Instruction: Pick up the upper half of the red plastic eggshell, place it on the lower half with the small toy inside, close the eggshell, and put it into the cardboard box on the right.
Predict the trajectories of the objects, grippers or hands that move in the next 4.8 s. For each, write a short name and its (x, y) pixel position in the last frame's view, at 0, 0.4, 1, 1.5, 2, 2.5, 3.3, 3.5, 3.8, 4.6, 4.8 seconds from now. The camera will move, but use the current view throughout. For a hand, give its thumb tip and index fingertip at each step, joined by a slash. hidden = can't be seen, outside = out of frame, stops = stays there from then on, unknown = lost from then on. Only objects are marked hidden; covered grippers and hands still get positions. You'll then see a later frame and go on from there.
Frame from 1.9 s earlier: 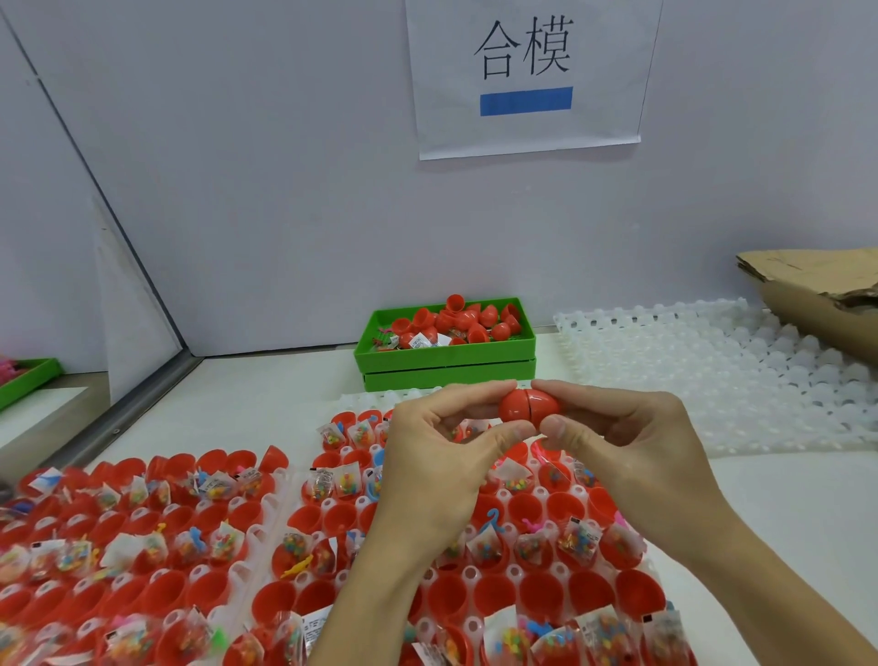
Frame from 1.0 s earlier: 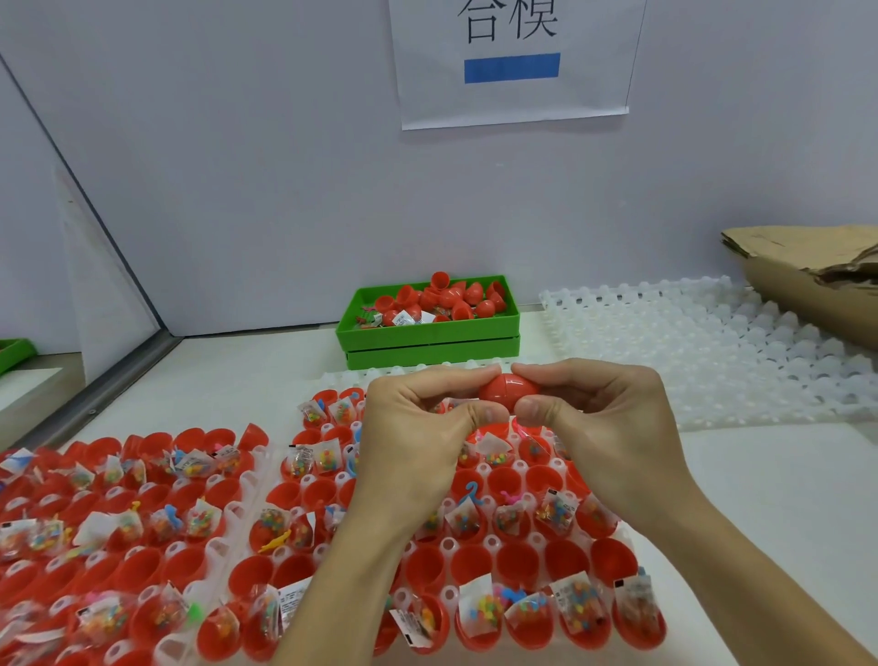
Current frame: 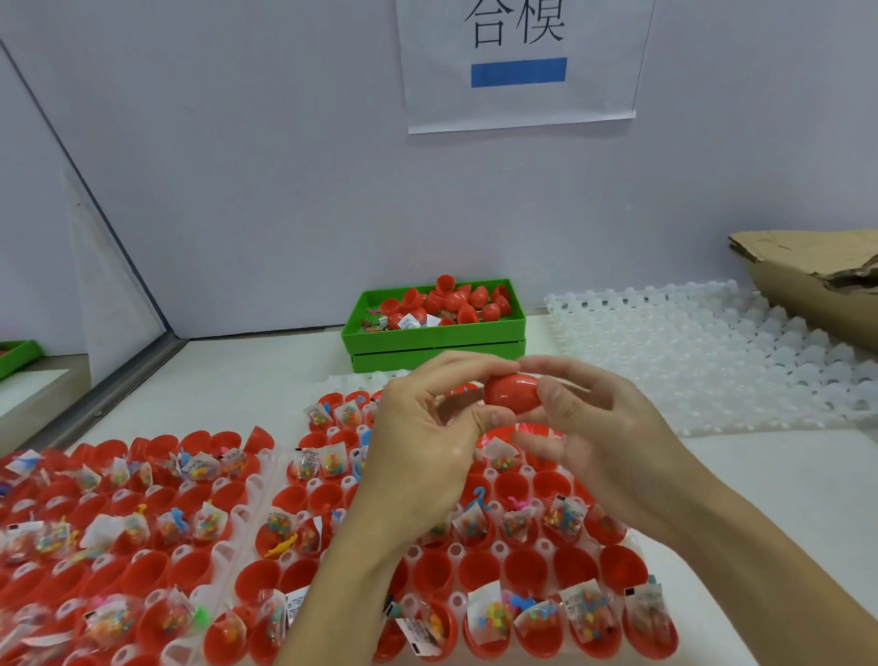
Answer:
red plastic toy egg: (514, 393) (523, 391) (521, 390) (532, 393) (535, 401) (534, 396) (536, 394) (535, 393) (512, 392) (520, 412) (518, 409)
left hand: (505, 407)/(526, 364) (546, 411)/(524, 352) (536, 414)/(522, 350) (539, 417)/(529, 368) (521, 425)/(534, 373) (551, 433)/(526, 349) (539, 422)/(538, 372) (543, 417)/(543, 372) (517, 409)/(522, 380) (514, 430)/(525, 387) (499, 424)/(518, 385)
right hand: (528, 380)/(507, 368) (529, 395)/(495, 376) (531, 389)/(496, 372) (549, 357)/(496, 387) (549, 383)/(498, 399) (543, 386)/(498, 384) (558, 374)/(501, 384) (560, 362)/(493, 366) (530, 374)/(512, 374) (528, 415)/(515, 394) (527, 406)/(510, 386)

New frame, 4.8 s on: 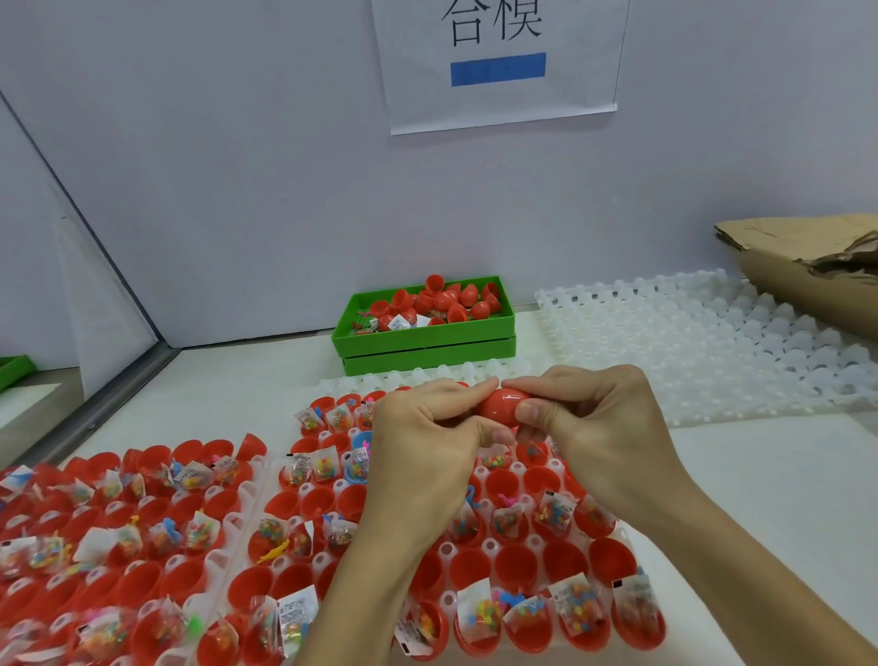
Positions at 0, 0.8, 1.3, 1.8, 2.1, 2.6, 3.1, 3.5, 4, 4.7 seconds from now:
red plastic toy egg: (503, 406) (512, 415) (503, 399) (511, 400) (510, 393) (515, 390) (461, 376) (477, 380) (496, 388) (491, 400)
left hand: (487, 423)/(504, 382) (502, 428)/(527, 390) (515, 393)/(529, 384) (521, 403)/(530, 381) (525, 401)/(530, 377) (529, 394)/(524, 371) (492, 380)/(464, 353) (509, 393)/(478, 333) (508, 413)/(511, 343) (507, 419)/(509, 403)
right hand: (512, 403)/(494, 384) (492, 411)/(471, 411) (503, 382)/(467, 381) (516, 393)/(484, 384) (517, 391)/(485, 378) (531, 375)/(496, 341) (528, 372)/(503, 351) (503, 395)/(485, 371) (486, 408)/(482, 376) (495, 403)/(476, 390)

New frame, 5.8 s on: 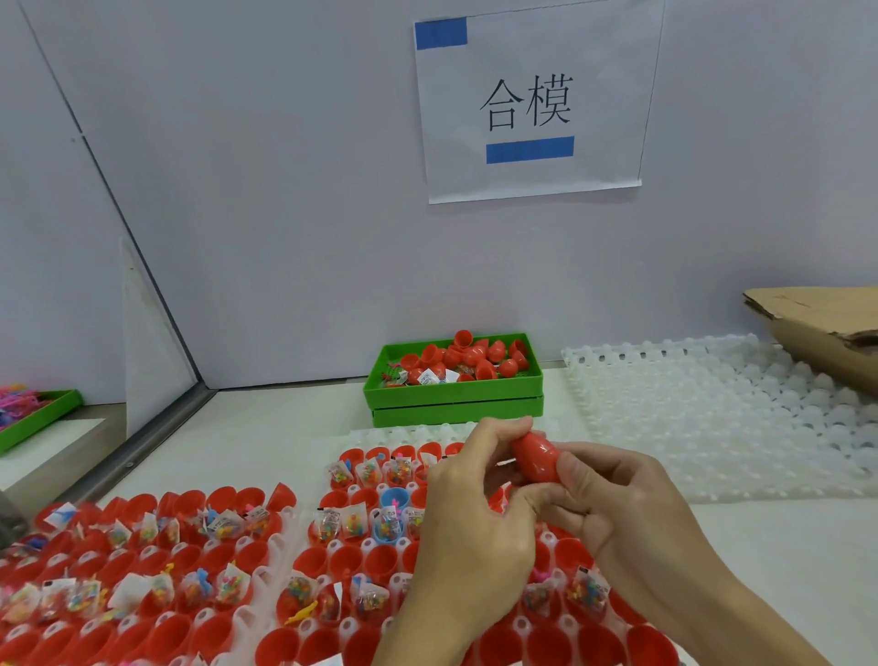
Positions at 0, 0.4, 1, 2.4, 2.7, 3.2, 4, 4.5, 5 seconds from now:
red plastic toy egg: (536, 457) (540, 470) (532, 449) (557, 454) (552, 452) (547, 456) (553, 445) (513, 429) (510, 432)
left hand: (550, 479)/(551, 428) (529, 489)/(559, 455) (551, 475)/(542, 416) (553, 466)/(563, 422) (577, 480)/(551, 409) (571, 482)/(549, 410) (563, 463)/(557, 426) (511, 428)/(514, 417) (520, 440)/(509, 423)
right hand: (552, 461)/(519, 457) (549, 476)/(522, 470) (546, 455)/(502, 446) (580, 423)/(519, 435) (567, 447)/(517, 435) (557, 470)/(516, 430) (598, 402)/(504, 453) (576, 431)/(533, 442) (560, 439)/(539, 430)

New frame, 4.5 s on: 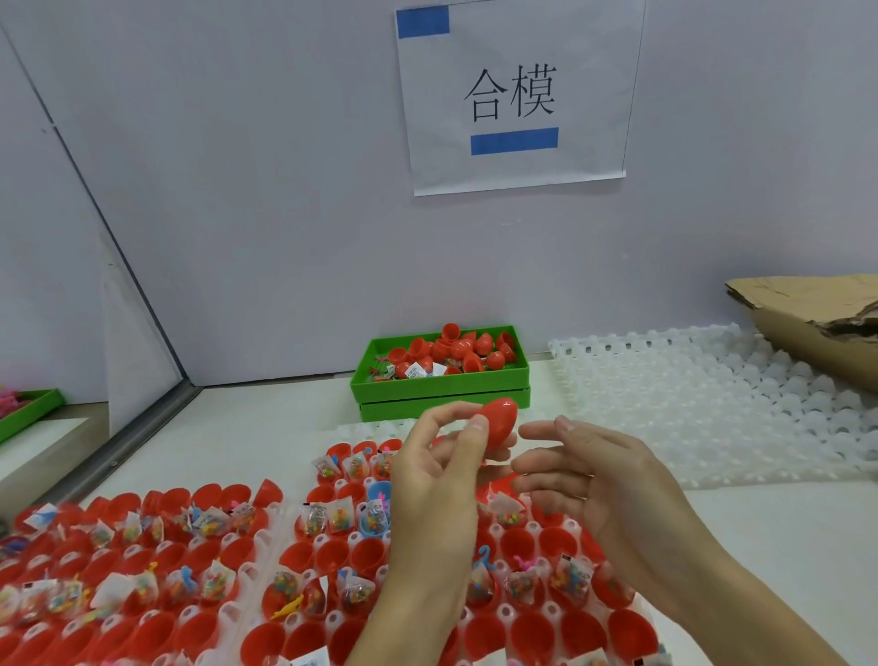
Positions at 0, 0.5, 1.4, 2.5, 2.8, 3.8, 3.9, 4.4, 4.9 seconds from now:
red plastic toy egg: (495, 420) (493, 423) (532, 434) (535, 446) (537, 448) (539, 442) (540, 443) (535, 461) (528, 450)
left hand: (492, 420)/(496, 408) (503, 432)/(491, 415) (535, 444)/(534, 417) (524, 456)/(532, 413) (518, 455)/(539, 415) (533, 453)/(537, 412) (535, 456)/(538, 411) (500, 465)/(530, 428) (544, 459)/(553, 442)
right hand: (557, 421)/(516, 433) (543, 430)/(522, 421) (549, 443)/(535, 405) (541, 446)/(543, 427) (542, 449)/(544, 427) (541, 444)/(543, 421) (541, 446)/(543, 423) (537, 468)/(529, 442) (514, 458)/(507, 426)

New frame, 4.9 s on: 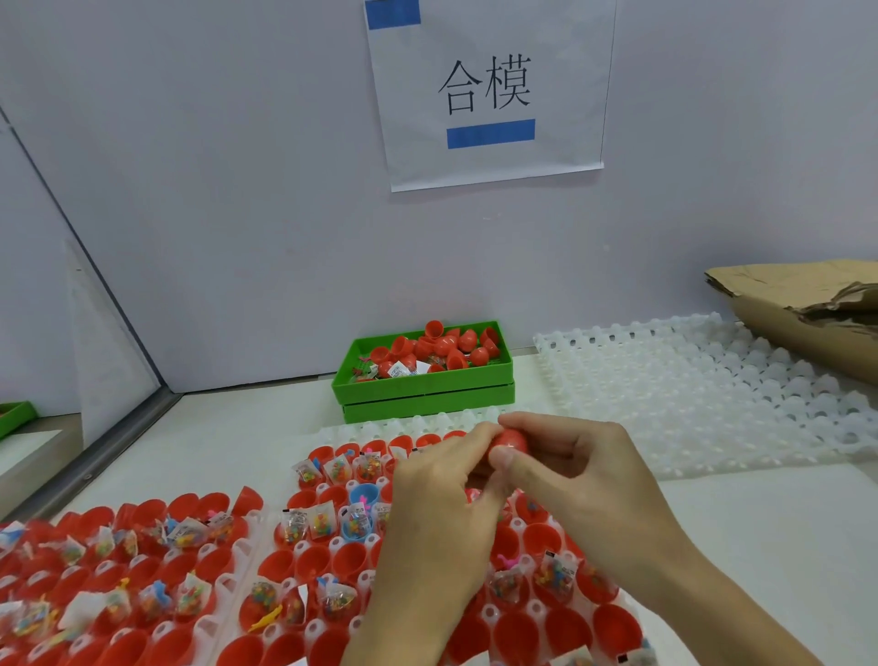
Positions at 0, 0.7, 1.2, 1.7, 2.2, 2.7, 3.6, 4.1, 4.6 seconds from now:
red plastic toy egg: (508, 446) (505, 442) (515, 435) (494, 448) (436, 312) (422, 300) (388, 311) hidden hidden
left hand: (523, 455)/(532, 437) (525, 445)/(537, 428) (540, 458)/(511, 395) (524, 459)/(516, 430) (437, 322)/(456, 299) (427, 303)/(431, 312) (399, 315)/(386, 328) (411, 306)/(418, 307) (430, 396)/(454, 395)
right hand: (493, 455)/(485, 423) (515, 420)/(480, 424) (534, 410)/(474, 423) (500, 443)/(489, 427) (447, 299)/(435, 306) (425, 307)/(415, 292) (396, 316)/(391, 313) (491, 317)/(468, 288) (494, 418)/(476, 416)

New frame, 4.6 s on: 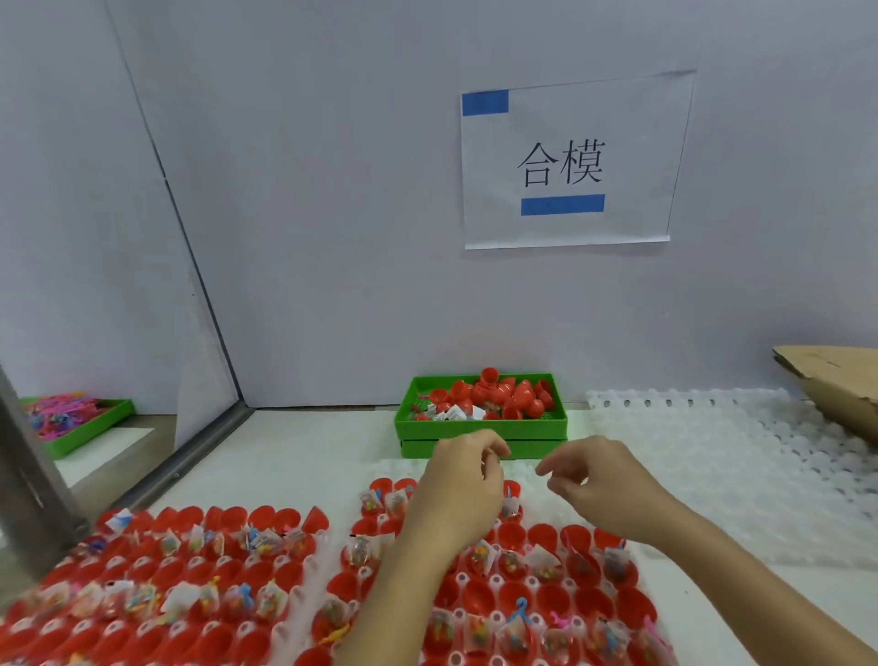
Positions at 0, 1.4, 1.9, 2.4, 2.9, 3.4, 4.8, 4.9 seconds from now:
hinged red eggshell with toy: (510, 500) (509, 498) (527, 466) (555, 514) (553, 505) (541, 509) (552, 513) (552, 513)
left hand: (493, 447)/(514, 449) (487, 441)/(512, 438) (494, 451)/(507, 440) (565, 555)/(548, 475) (552, 529)/(553, 498) (536, 536)/(534, 501) (548, 536)/(547, 500) (550, 536)/(549, 498)
right hand: (549, 474)/(532, 470) (509, 492)/(501, 471) (528, 461)/(532, 445) (556, 511)/(563, 513) (555, 517)/(565, 508) (544, 520)/(545, 504) (556, 538)/(548, 500) (556, 540)/(548, 505)

